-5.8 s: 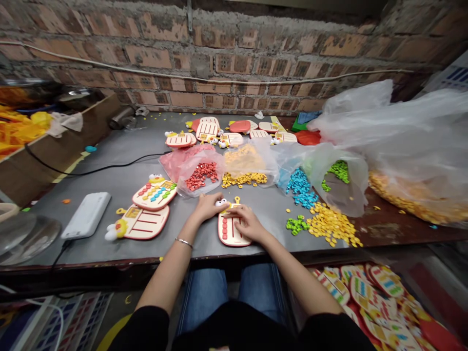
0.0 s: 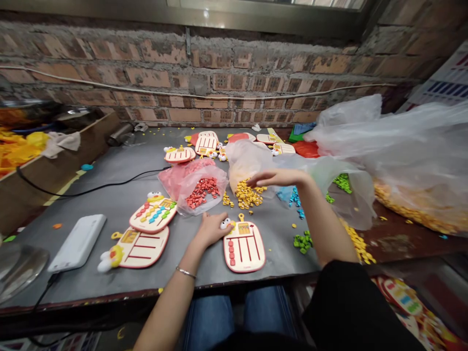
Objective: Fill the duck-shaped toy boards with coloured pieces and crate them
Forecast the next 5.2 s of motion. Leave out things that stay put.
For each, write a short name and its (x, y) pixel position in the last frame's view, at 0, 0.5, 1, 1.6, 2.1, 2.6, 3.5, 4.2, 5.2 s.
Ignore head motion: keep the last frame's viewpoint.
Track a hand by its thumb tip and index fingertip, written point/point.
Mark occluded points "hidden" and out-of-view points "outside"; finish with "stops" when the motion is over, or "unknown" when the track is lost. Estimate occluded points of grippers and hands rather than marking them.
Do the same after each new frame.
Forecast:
clear plastic bag: (250, 162) (247, 164) (247, 167) (254, 159) (270, 153) (299, 150) (335, 133) (419, 160) (411, 187)
right hand: (254, 181)/(247, 181) (243, 154)/(251, 146) (256, 140)/(257, 142) (265, 124)/(267, 129) (287, 119)/(287, 124) (332, 117)/(326, 120) (390, 137)/(389, 129) (374, 177)/(377, 181) unknown

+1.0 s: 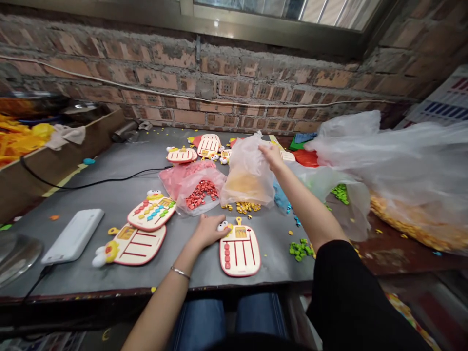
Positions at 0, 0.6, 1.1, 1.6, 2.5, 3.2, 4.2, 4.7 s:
clear plastic bag: (248, 172) (255, 164) (271, 160) (299, 158) (335, 145) (414, 176) (406, 202) (400, 219)
heap of yellow pieces: (244, 195) (248, 205) (247, 202) (247, 196) stops
right hand: (258, 146)/(258, 148) (268, 132)/(269, 136) (289, 128)/(289, 132) (332, 130)/(326, 132) (386, 153)/(385, 144) (371, 189)/(374, 194) unknown

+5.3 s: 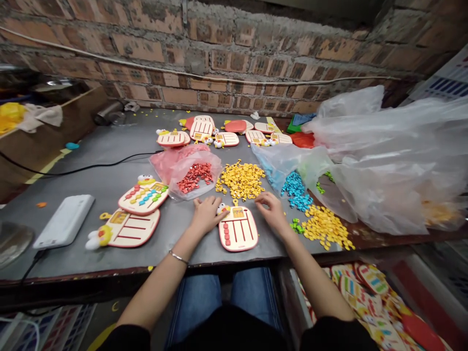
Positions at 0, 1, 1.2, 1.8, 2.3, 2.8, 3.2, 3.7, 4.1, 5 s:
small yellow piece: hidden (234, 236) (235, 248) stops
small yellow piece: hidden hidden hidden hidden (244, 218) (233, 244) stops
small yellow piece: hidden hidden hidden hidden hidden hidden (256, 196) (250, 211) (246, 224) (233, 239)
left hand: (227, 210)/(223, 203) (235, 255)/(231, 222) (234, 255)/(232, 229) (233, 254)/(232, 233) (232, 254)/(231, 227) (231, 255)/(234, 231) (232, 255)/(235, 240) stops
right hand: (258, 203)/(254, 204) (233, 236)/(228, 223) (257, 212)/(254, 204) (245, 213)/(242, 215) (247, 219)/(242, 220) (246, 213)/(243, 208) (257, 197)/(255, 195) (248, 212)/(245, 213) (246, 223)/(244, 227) (245, 203)/(242, 204)

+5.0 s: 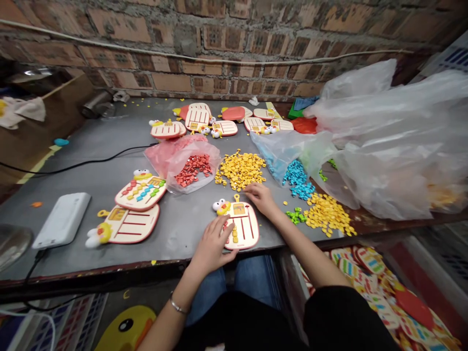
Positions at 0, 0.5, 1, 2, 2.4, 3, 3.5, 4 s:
small yellow piece: (244, 191) (248, 206) (246, 214) (236, 227) hidden hidden hidden hidden
small blue piece: hidden hidden hidden (288, 191) (272, 201) (243, 219) (245, 242) (245, 242)
small blue piece: hidden hidden hidden hidden hidden hidden (293, 190) (264, 201)
right hand: (246, 194)/(242, 195) (249, 207)/(246, 210) (248, 217)/(244, 214) (287, 195)/(284, 193) (249, 210)/(245, 211) (247, 220)/(244, 214) (292, 193)/(289, 191) (267, 202)/(266, 199)

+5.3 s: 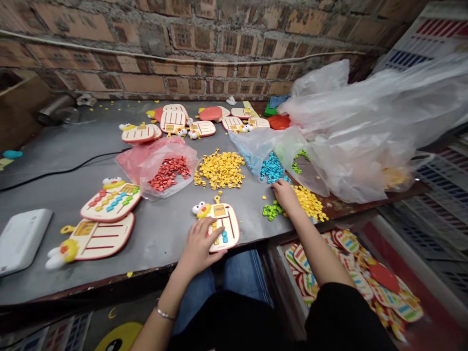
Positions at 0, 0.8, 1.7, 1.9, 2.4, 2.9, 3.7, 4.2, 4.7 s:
small blue piece: (272, 184) (228, 217) (224, 229) stops
small blue piece: hidden hidden (267, 178) (246, 195) (226, 206) (225, 221) (223, 225) stops
right hand: (275, 188)/(270, 189) (228, 216)/(226, 218) (267, 181)/(262, 182) (247, 195)/(245, 194) (225, 205)/(224, 205) (227, 219)/(224, 220) (228, 210)/(222, 211) (226, 218)/(220, 214) (261, 214)/(256, 212)

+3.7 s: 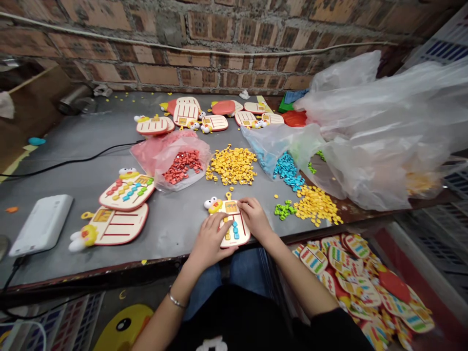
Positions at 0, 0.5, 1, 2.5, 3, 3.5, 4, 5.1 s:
small green piece: hidden (237, 212) hidden (245, 235) stops
small green piece: hidden hidden hidden hidden (243, 203) (241, 216) (244, 224) (244, 230)
right hand: (240, 207)/(233, 208) (237, 215)/(231, 210) (274, 213)/(268, 210) (264, 209)/(261, 207) (247, 203)/(243, 205) (260, 198)/(254, 197) (247, 213)/(241, 209) (262, 211)/(255, 204)

